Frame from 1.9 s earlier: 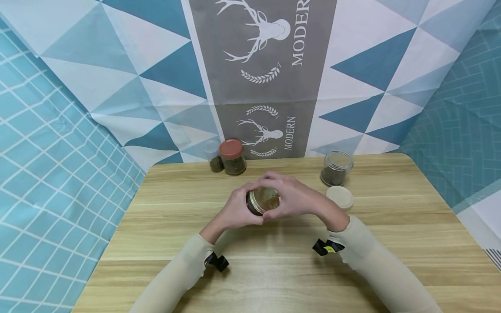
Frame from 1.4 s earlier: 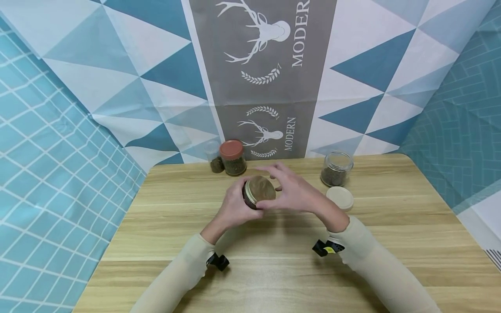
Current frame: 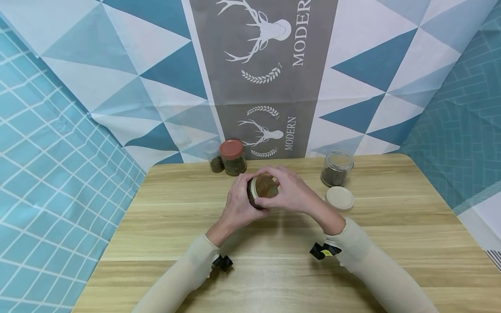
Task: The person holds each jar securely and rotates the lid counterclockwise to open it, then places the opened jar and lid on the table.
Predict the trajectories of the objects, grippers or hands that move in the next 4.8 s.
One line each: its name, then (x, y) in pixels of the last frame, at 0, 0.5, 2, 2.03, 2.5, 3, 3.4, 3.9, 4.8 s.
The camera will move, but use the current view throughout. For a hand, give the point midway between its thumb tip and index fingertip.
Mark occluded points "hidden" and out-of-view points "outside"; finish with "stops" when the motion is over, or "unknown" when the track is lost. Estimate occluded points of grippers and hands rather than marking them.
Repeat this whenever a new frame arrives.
gold metal lid: (265, 189) (266, 194) (263, 190) (263, 190) (264, 189) (265, 189) (267, 194) (268, 199) (267, 199)
left hand: (259, 193) (261, 199) (258, 193) (258, 192) (258, 192) (260, 194) (261, 199) (265, 203) (263, 205)
right hand: (251, 189) (255, 198) (258, 177) (258, 177) (252, 186) (252, 190) (255, 196) (256, 203) (256, 204)

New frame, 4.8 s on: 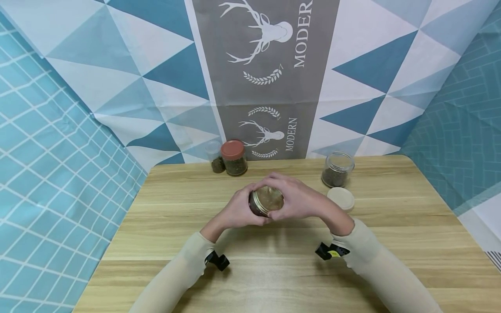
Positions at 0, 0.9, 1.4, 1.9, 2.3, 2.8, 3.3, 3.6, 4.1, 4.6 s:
short clear jar of brown beans: (256, 203) (255, 200) (256, 197) (254, 194) (251, 191) (247, 191) (242, 189) (240, 188) (232, 187) (226, 187)
gold metal lid: (268, 199) (273, 193) (279, 188) (282, 188) (288, 187) (296, 186) (302, 185) (308, 185) (321, 181) (337, 180)
left hand: (264, 205) (259, 204) (258, 201) (257, 197) (252, 195) (248, 193) (244, 191) (241, 190) (233, 189) (226, 188)
right hand: (257, 204) (262, 198) (268, 193) (271, 193) (277, 190) (285, 190) (291, 189) (298, 188) (310, 185) (326, 182)

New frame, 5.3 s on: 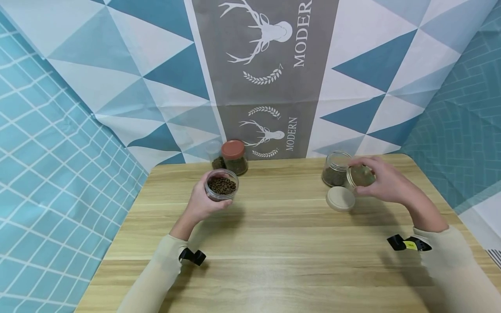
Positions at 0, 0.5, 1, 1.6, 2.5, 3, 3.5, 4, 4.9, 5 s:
gold metal lid: (361, 177) (365, 178) (366, 186) (363, 191) (362, 193) (363, 193) (362, 194) (367, 195) stops
right hand: (349, 179) (357, 181) (360, 189) (359, 195) (356, 198) (356, 198) (356, 197) (358, 188) (360, 165) (357, 165)

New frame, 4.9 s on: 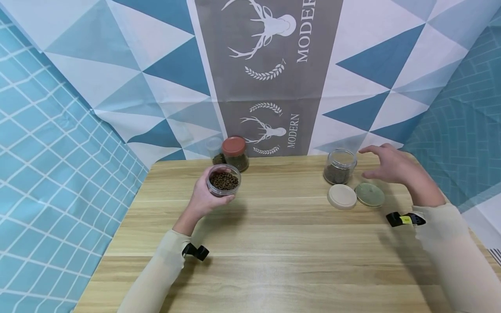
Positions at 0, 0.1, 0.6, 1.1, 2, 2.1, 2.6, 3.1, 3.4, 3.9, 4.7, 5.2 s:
short clear jar of brown beans: (224, 181) (224, 181) (227, 181) (236, 181) (252, 183) (254, 183) (262, 184) (267, 184) (270, 183) (271, 183) (273, 183) (281, 177)
left hand: (224, 182) (224, 183) (227, 183) (235, 183) (251, 185) (252, 185) (261, 187) (266, 187) (268, 188) (269, 187) (272, 186) (266, 182)
right hand: (362, 163) (360, 163) (346, 157) (327, 155) (297, 164) (294, 165) (280, 170) (265, 177) (259, 181) (259, 185) (262, 182) (272, 175)

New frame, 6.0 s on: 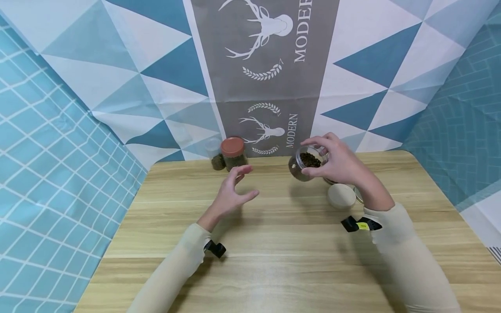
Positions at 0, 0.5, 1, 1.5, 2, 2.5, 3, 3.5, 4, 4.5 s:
short clear jar of brown beans: (306, 164) (323, 158) (341, 153) (356, 149) (374, 144) (374, 146) (371, 151) (367, 158) (363, 164) (362, 168)
left hand: (250, 180) (240, 178) (232, 176) (223, 176) (213, 176) stops
right hand: (299, 159) (318, 151) (335, 147) (350, 142) (370, 136) (373, 136) (369, 143) (365, 150) (361, 157) (359, 160)

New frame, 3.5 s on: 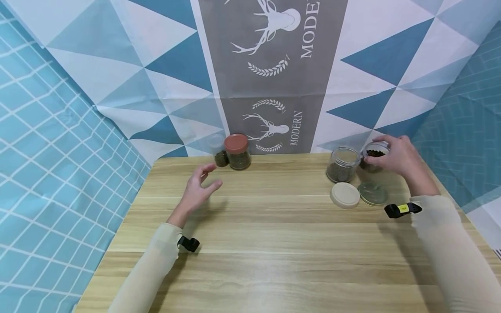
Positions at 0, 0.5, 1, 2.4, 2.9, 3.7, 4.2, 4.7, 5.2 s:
short clear jar of brown beans: (375, 156) (371, 163) (370, 167) stops
right hand: (371, 149) (367, 156) (364, 159) (361, 161) (362, 155) (347, 142) (329, 135) (305, 135) (287, 136)

